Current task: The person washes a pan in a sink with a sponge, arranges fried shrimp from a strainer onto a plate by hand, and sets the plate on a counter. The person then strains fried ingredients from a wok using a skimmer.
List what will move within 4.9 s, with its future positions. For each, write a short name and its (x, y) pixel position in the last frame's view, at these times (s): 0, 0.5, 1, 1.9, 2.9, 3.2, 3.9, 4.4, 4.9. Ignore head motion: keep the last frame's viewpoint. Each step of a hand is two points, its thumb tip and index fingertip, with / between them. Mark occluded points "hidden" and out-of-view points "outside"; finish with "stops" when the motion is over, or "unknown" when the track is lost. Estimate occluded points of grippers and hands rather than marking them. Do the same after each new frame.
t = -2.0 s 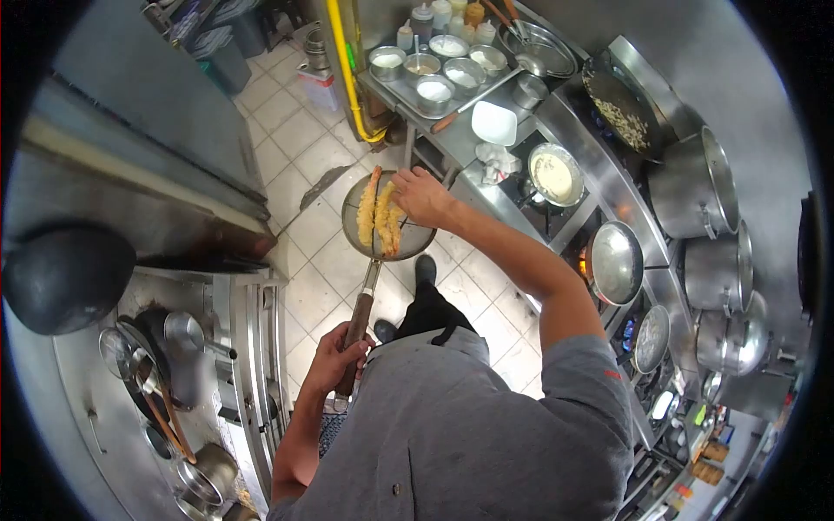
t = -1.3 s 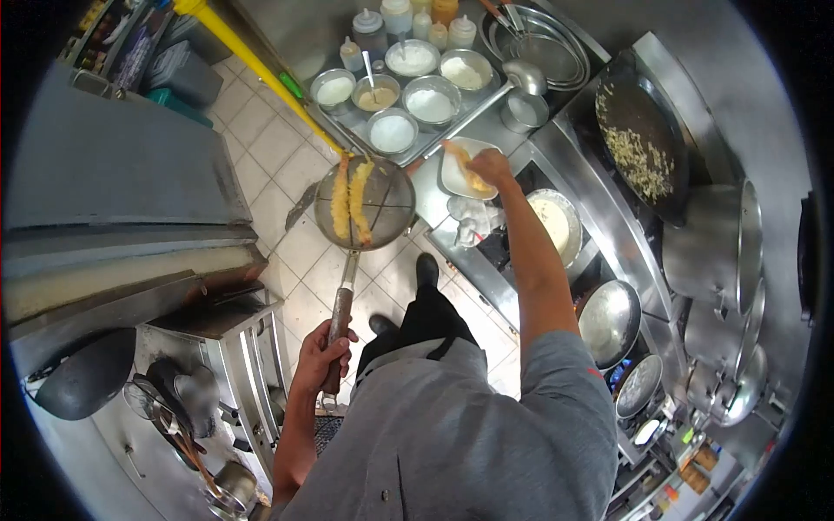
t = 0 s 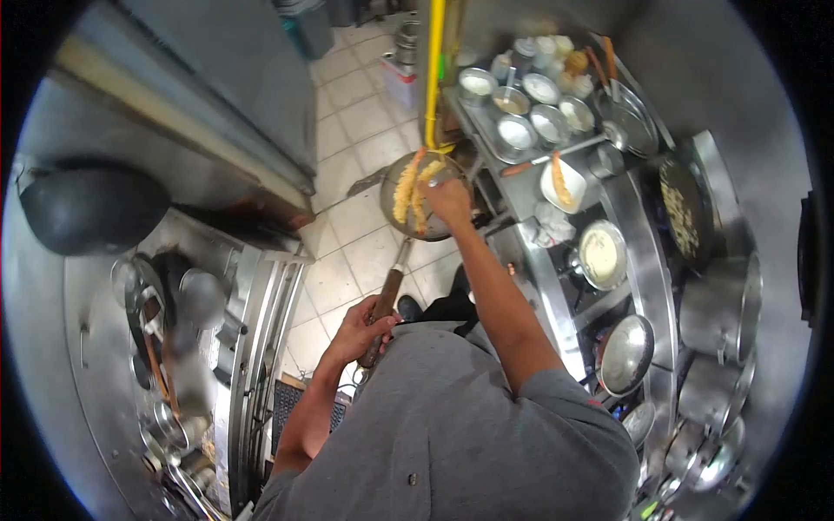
wire mesh skimmer with dark wooden handle: (417, 219) (503, 166) (518, 132) (474, 143) (559, 133) (589, 117) (602, 120) (661, 75) (638, 93)
battered fried shrimp: (420, 195) (490, 178) (561, 187) (565, 181) stops
battered fried shrimp: (405, 186) (463, 163) (470, 154) (430, 158) (513, 154) (525, 136) (572, 176) (576, 182) (576, 182)
left hand: (397, 321)/(396, 310) (445, 286)/(442, 276) (485, 257)/(480, 255) (442, 272)/(438, 274) (493, 258)/(487, 254) (516, 241)/(506, 231) (512, 231)/(498, 222) (579, 128)/(569, 123) (596, 109)/(592, 106)
right hand: (420, 185)/(437, 195) (489, 178)/(499, 184) (565, 178)/(562, 175) (543, 222)/(549, 218) (521, 155)/(534, 152) (530, 143)/(542, 145) (568, 188)/(582, 184) (573, 208)/(572, 216) (552, 192)/(543, 191)

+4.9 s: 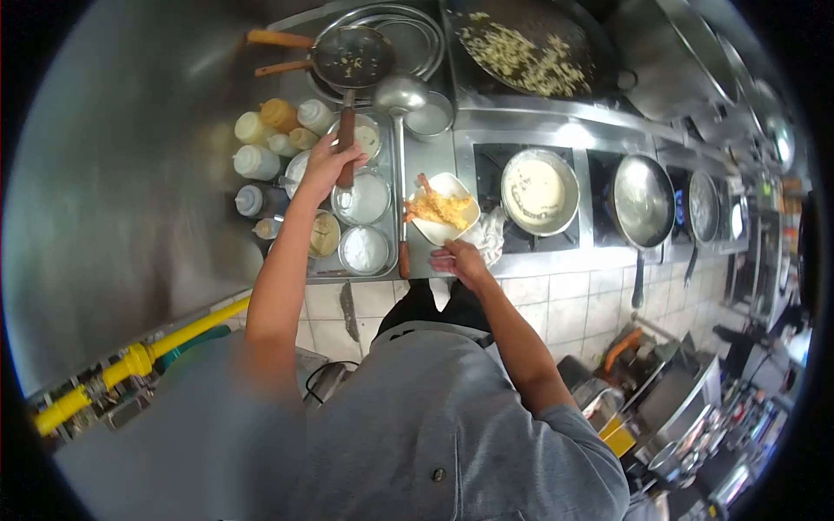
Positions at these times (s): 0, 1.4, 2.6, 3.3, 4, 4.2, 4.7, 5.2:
wire mesh skimmer with dark wooden handle: (351, 78) (404, 79) stops
small white square dish: (443, 208) (674, 339) (755, 323) (763, 330) (781, 316) (784, 315) (784, 311) (788, 301)
left hand: (359, 147)/(350, 138) (685, 329)/(690, 311) (749, 288)/(747, 274) (763, 282)/(762, 277) (758, 266)/(755, 262) (774, 285)/(775, 280) (772, 296)/(771, 291) (766, 305)/(764, 300)
right hand: (448, 242)/(441, 247) (665, 364)/(659, 362) (747, 332)/(746, 331) (758, 333)/(756, 331) (776, 320)/(775, 319) (779, 319)/(778, 318) (780, 313)/(780, 311) (784, 304)/(783, 303)

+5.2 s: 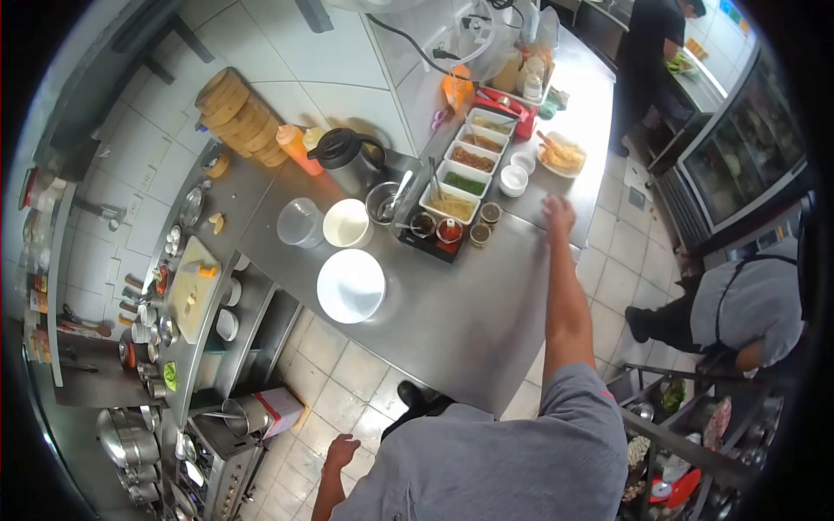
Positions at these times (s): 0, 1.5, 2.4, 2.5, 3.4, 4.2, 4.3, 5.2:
wire mesh skimmer with dark wooden handle: (160, 517) (160, 517) (160, 517) (160, 517) (160, 517) (155, 515) (155, 515) (141, 499)
left hand: (357, 442)/(350, 436) outside outside outside outside outside outside outside
right hand: (551, 199)/(552, 196) (217, 501)/(218, 500) outside outside outside outside outside outside/(153, 520)

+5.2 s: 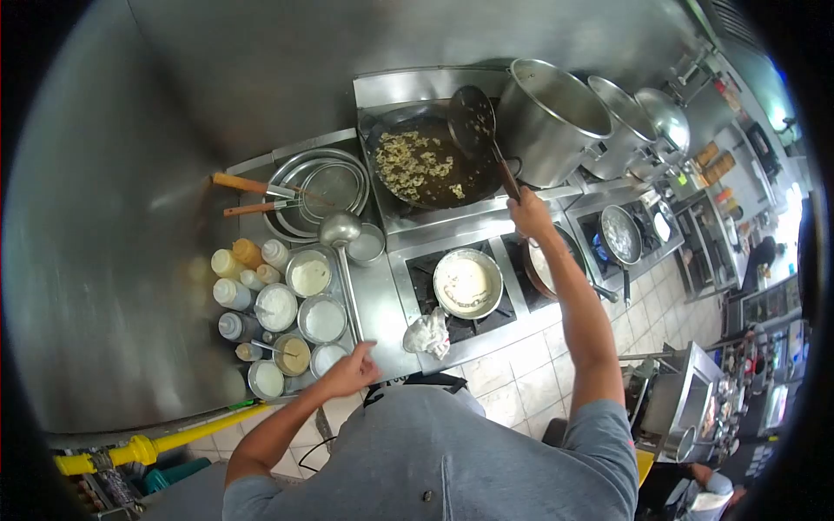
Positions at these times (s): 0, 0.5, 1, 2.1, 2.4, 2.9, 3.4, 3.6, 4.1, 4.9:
wire mesh skimmer with dark wooden handle: (481, 130) (456, 182) (415, 171) (421, 151) (423, 158) (418, 155) (412, 150) (415, 149) (407, 145) (405, 145)
left hand: (382, 373)/(375, 344) (323, 436)/(315, 433) (295, 433)/(301, 439) (317, 436)/(316, 439) (321, 438)/(321, 440) (319, 434)/(318, 436) stops
right hand: (509, 200)/(518, 197) (485, 237)/(491, 248) (430, 202)/(431, 206) (476, 201)/(474, 203) (474, 211)/(472, 214) (458, 210)/(459, 215) (449, 212)/(452, 218) (452, 213)/(455, 219) (444, 213)/(447, 218) (443, 217)/(446, 222)

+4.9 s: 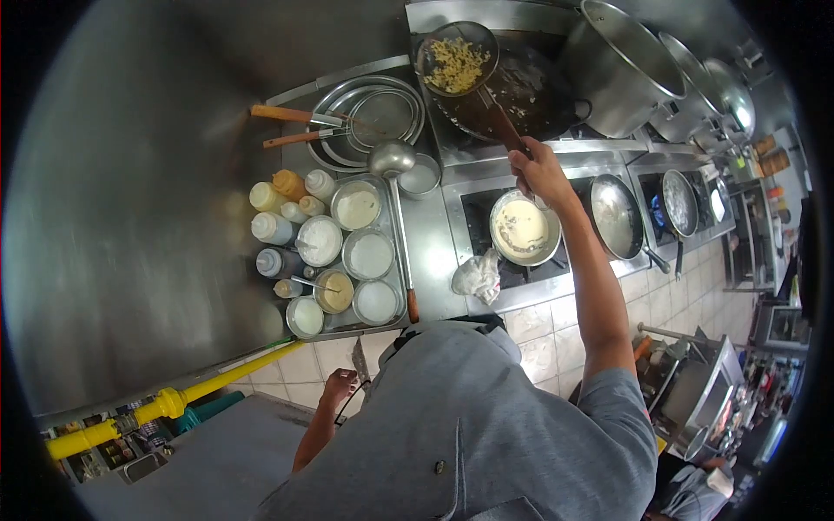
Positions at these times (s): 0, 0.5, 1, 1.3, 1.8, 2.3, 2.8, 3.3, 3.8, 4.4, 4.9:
wire mesh skimmer with dark wooden handle: (468, 72) (488, 93) (491, 101) (490, 100) (497, 98) (499, 110) stops
right hand: (513, 152)/(515, 158) (533, 176)/(531, 181) (529, 191)/(528, 197) (519, 181)/(518, 186) (530, 188)/(529, 191) (531, 201)/(528, 203) (533, 209)/(532, 208) (531, 212)/(531, 206) (530, 214)/(529, 212) (525, 206)/(524, 208) (520, 199)/(520, 202)

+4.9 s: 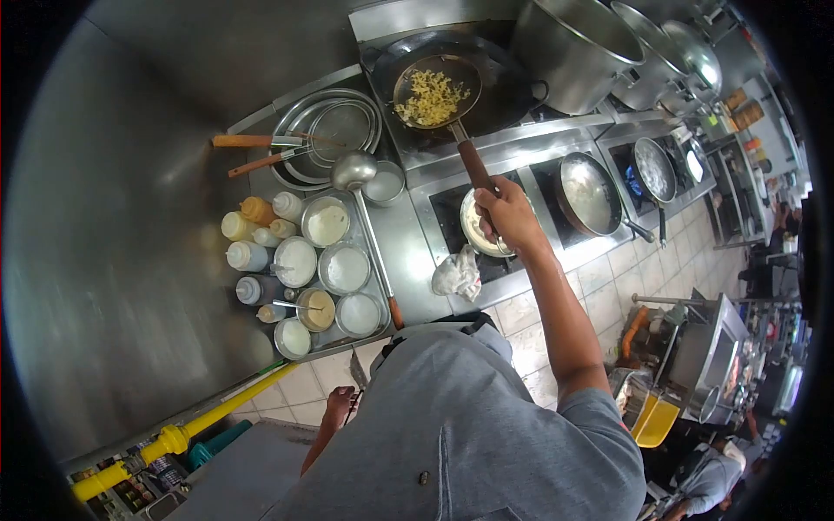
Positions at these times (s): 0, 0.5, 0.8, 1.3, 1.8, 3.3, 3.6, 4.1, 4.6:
wire mesh skimmer with dark wooden handle: (447, 106) (424, 101) (480, 76) (482, 83) (444, 105) (453, 77) (433, 86) (427, 95) (513, 71)
right hand: (478, 192)/(479, 196) (467, 184)/(468, 189) (510, 159)/(510, 160) (533, 157)/(534, 160) (508, 171)/(510, 182) (495, 131)/(497, 138) (486, 143)/(487, 149) (494, 163)/(492, 170) (560, 148)/(560, 148)

